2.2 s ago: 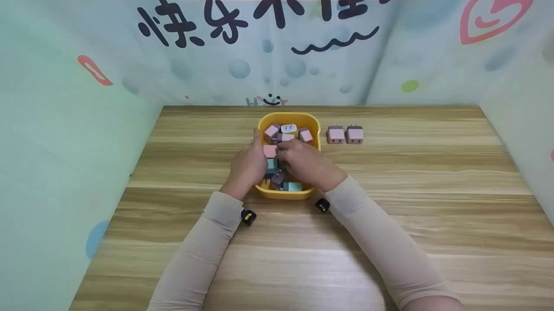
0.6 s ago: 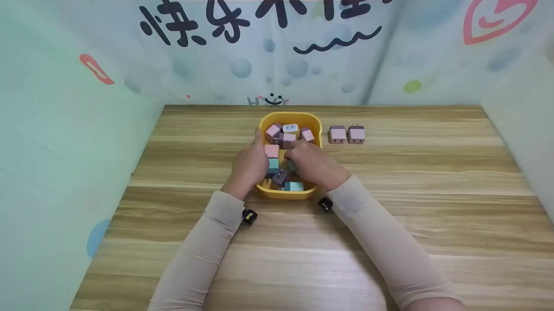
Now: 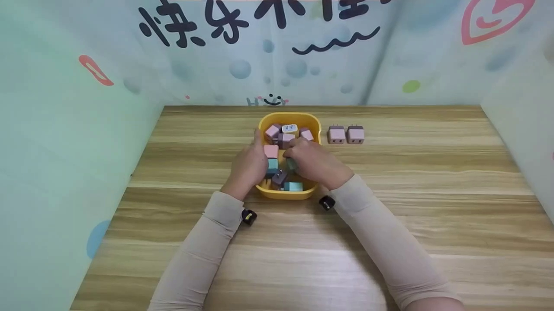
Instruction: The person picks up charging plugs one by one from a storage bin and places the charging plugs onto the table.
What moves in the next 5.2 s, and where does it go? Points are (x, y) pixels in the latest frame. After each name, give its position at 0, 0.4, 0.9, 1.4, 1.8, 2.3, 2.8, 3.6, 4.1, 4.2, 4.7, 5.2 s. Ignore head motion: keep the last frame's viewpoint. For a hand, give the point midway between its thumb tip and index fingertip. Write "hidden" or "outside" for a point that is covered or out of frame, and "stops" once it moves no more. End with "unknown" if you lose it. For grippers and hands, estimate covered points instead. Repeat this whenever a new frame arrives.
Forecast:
teal charging plug: (291, 164) (294, 159) (309, 146) (330, 134) (344, 128) (362, 125) (370, 128) (374, 136) stops
right hand: (286, 156) (289, 151) (302, 142) (323, 130) (338, 125) (356, 120) (364, 123) (373, 128) stops

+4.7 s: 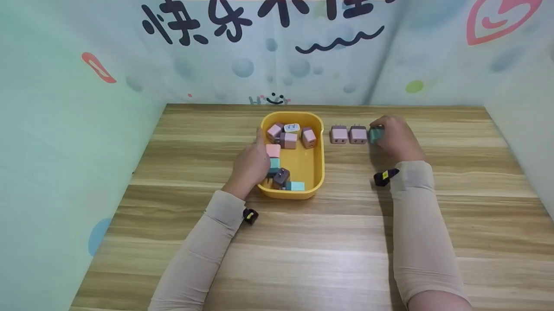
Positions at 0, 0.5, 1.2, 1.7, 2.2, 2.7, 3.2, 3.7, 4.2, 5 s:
right hand: (376, 127) (377, 129) (376, 129) (375, 129) (367, 124) (361, 115) (351, 117) (333, 121) (306, 137) (285, 162)

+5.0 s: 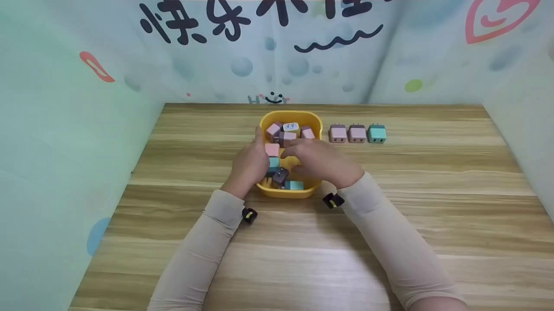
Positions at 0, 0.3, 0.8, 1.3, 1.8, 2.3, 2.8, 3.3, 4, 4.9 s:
pink and mauve charging plug: (280, 176) (279, 176) (287, 172) (292, 172) (292, 171) (293, 170) (293, 168) (293, 168) (293, 168) (310, 145)
right hand: (284, 161) (276, 169) (284, 168) (286, 160) (282, 165) (283, 161) (288, 159) (286, 160) (286, 159) (305, 139)

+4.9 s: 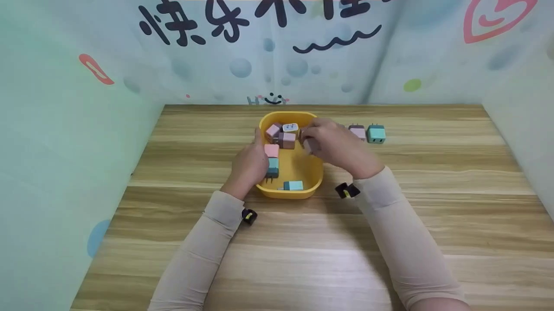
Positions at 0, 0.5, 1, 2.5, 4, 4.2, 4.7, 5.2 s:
pink and mauve charging plug: (310, 145) (333, 132) (364, 121) (401, 122) (395, 133) stops
right hand: (304, 139) (327, 127) (360, 115) (394, 118) (390, 123) stops

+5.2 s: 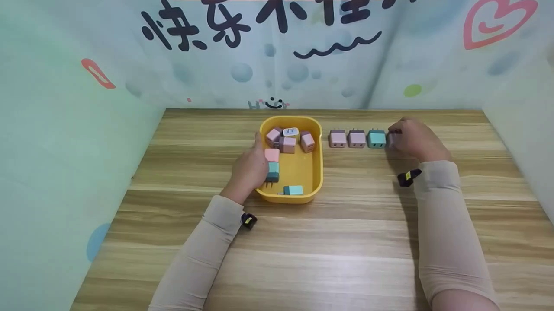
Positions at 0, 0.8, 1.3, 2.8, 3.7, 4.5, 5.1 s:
right hand: (390, 131) (389, 131) (389, 131) (379, 117) (358, 116) (324, 135) (303, 162)

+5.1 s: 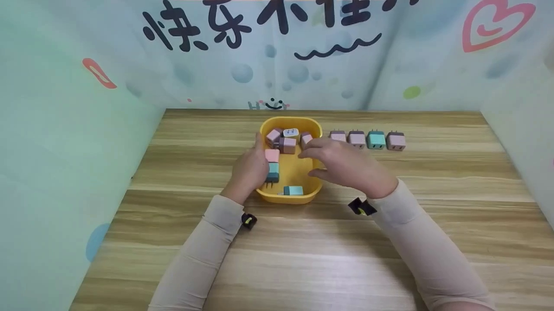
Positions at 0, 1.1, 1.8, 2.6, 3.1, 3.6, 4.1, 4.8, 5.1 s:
teal charging plug: (293, 191) (292, 191) (288, 185) (288, 188) (289, 187) (293, 188) (298, 184) stops
right hand: (303, 163) (290, 184) (288, 176) (286, 182) (288, 182) (291, 183) (292, 180) (293, 175) (293, 174)

